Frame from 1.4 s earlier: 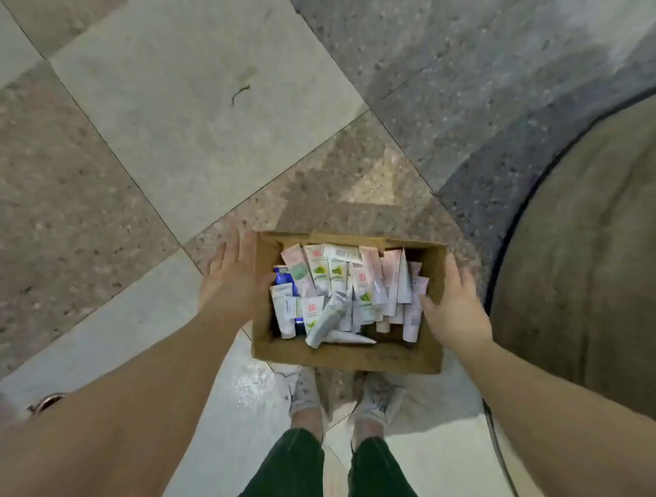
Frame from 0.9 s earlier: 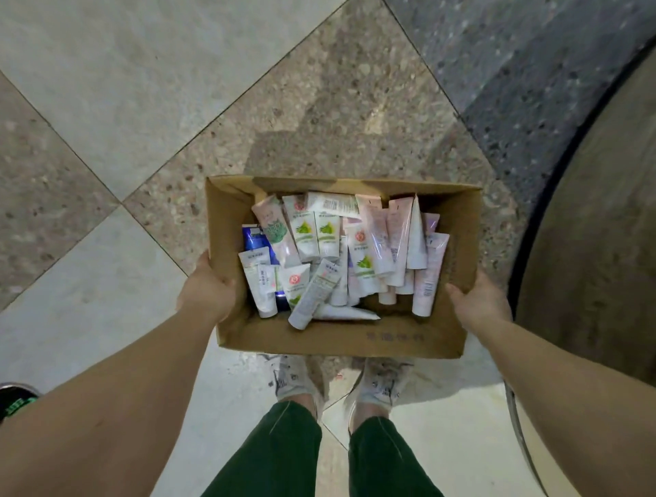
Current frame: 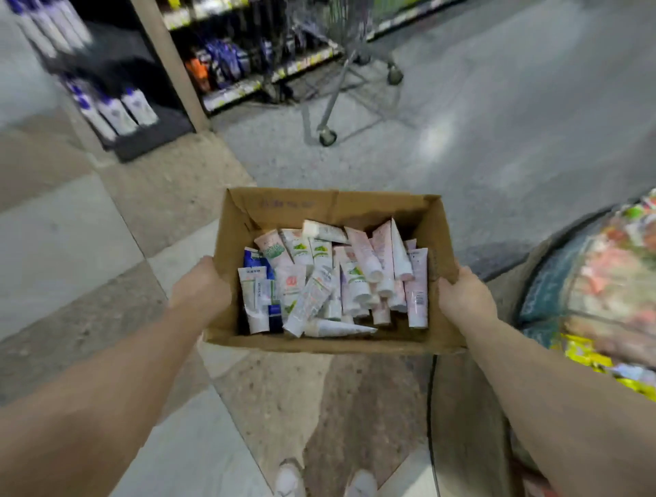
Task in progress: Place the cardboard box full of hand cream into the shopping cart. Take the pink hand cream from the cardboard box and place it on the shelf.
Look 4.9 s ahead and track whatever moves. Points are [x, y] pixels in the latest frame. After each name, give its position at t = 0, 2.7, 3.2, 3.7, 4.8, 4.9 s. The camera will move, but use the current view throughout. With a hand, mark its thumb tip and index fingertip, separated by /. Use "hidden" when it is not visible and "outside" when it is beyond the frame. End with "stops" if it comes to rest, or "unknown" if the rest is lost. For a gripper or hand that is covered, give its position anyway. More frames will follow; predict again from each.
cardboard box of hand cream: [334, 272] hidden outside stops
pink hand cream tube with green leaves: [275, 252] [275, 252] [275, 252] outside outside outside

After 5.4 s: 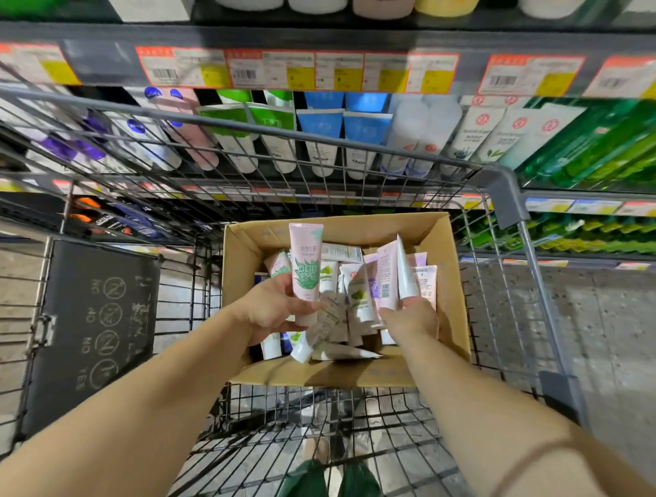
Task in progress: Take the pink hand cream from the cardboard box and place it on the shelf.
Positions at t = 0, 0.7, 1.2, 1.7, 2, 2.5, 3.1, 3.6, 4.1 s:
pink hand cream tube with green leaves: [306, 270] [293, 289] [298, 266] hidden hidden hidden hidden hidden hidden
pink hand cream tube with green leaves: [386, 279] [376, 304] [419, 279] hidden hidden hidden hidden hidden hidden
left hand: [318, 309]/[320, 287] [302, 325]/[303, 303] [310, 309]/[310, 281] unknown
right hand: [382, 306]/[395, 303] [366, 345]/[379, 324] [405, 293]/[412, 282] unknown

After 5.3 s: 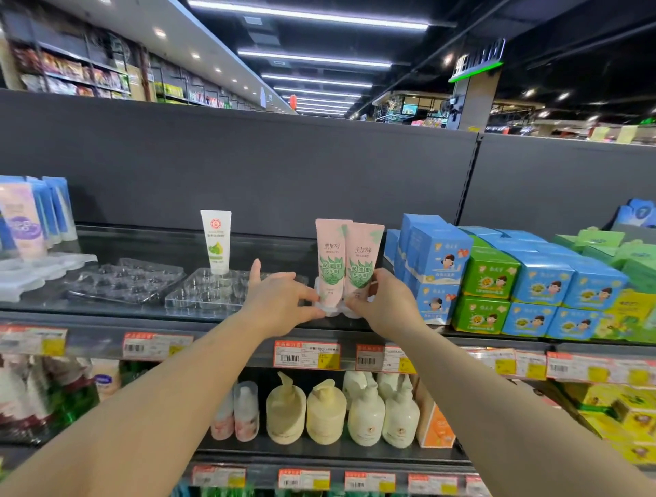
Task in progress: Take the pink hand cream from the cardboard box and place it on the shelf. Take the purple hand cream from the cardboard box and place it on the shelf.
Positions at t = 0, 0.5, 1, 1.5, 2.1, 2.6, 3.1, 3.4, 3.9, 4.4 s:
left hand: [324, 306]/[322, 292] [269, 297]/[263, 278] outside unknown
right hand: [347, 296]/[361, 279] [312, 292]/[327, 273] outside outside outside outside outside outside outside outside

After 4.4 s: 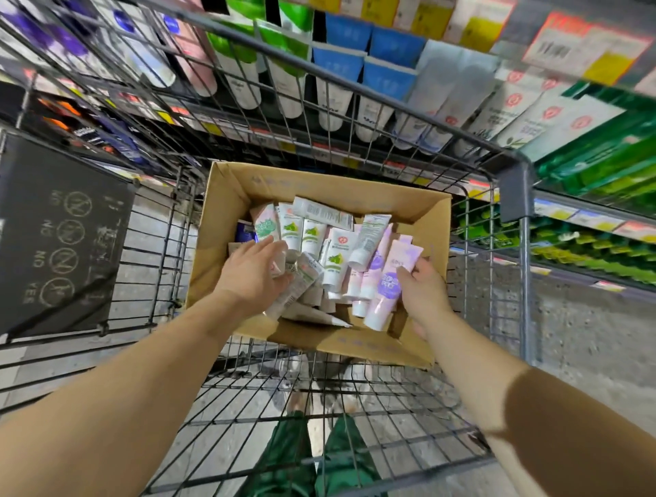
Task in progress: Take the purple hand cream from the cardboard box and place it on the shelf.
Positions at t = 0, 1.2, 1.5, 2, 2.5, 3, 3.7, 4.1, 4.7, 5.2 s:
pink hand cream tube with green leaves: [265, 225] [265, 225] [265, 225] [265, 225] [265, 225] [259, 220] [360, 174] hidden hidden hidden
purple hand cream tube: [392, 284] [227, 220] [226, 224] [216, 229] [214, 231] [216, 231] [268, 183] hidden hidden hidden
left hand: [293, 272]/[283, 239] [241, 239]/[232, 233] [239, 241]/[230, 235] [229, 246]/[223, 239] [229, 247]/[222, 241] [228, 250]/[224, 243] [287, 216]/[277, 207] unknown
right hand: [401, 268]/[394, 263] [373, 278]/[385, 269] [380, 276]/[393, 261] [362, 263]/[367, 254] [291, 230]/[287, 237] [259, 243]/[278, 231] [320, 227]/[346, 211] outside unknown

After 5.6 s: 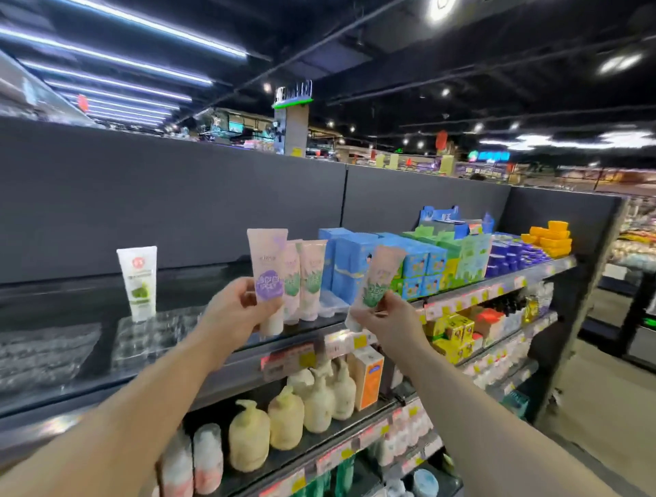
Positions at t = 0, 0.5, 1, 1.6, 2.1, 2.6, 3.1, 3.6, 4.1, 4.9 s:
pink hand cream tube with green leaves: [375, 287] [333, 268] [323, 272] [332, 275] [332, 275] hidden hidden hidden hidden hidden
purple hand cream tube: [269, 280] [269, 277] [269, 285] [242, 276] [143, 281] [20, 262] [46, 259] [8, 272] outside outside
left hand: [279, 296]/[272, 285] [271, 295]/[260, 286] [269, 300]/[255, 291] [245, 295]/[235, 285] [129, 302]/[134, 299] outside outside outside outside outside
right hand: [352, 309]/[359, 303] [326, 287]/[330, 279] [319, 290]/[325, 286] [246, 320]/[243, 288] [130, 332]/[138, 304] [19, 317]/[32, 282] [39, 310]/[49, 278] [5, 328]/[13, 289] outside outside

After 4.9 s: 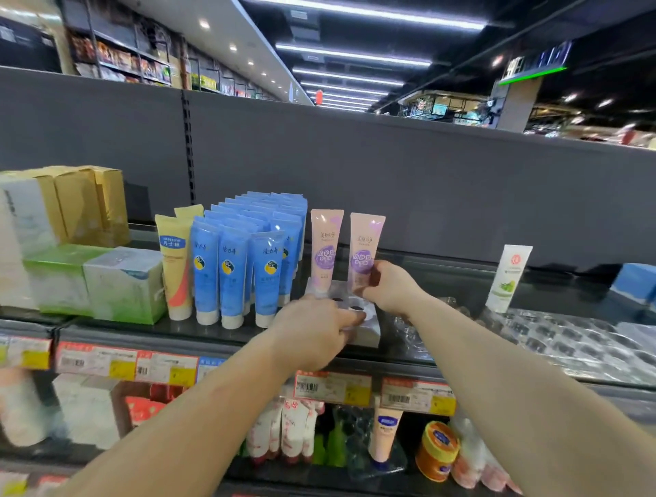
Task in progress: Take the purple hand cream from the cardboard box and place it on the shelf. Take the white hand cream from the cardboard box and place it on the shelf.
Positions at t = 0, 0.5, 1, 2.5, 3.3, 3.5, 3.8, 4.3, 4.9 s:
purple hand cream tube: hidden hidden hidden outside outside outside outside outside [72, 443]
left hand: [352, 326]/[366, 311] [360, 344]/[355, 309] [154, 438]/[151, 384] outside outside outside outside outside outside
right hand: [356, 290]/[360, 272] [390, 324]/[389, 304] [226, 408]/[228, 385] outside outside outside outside outside outside

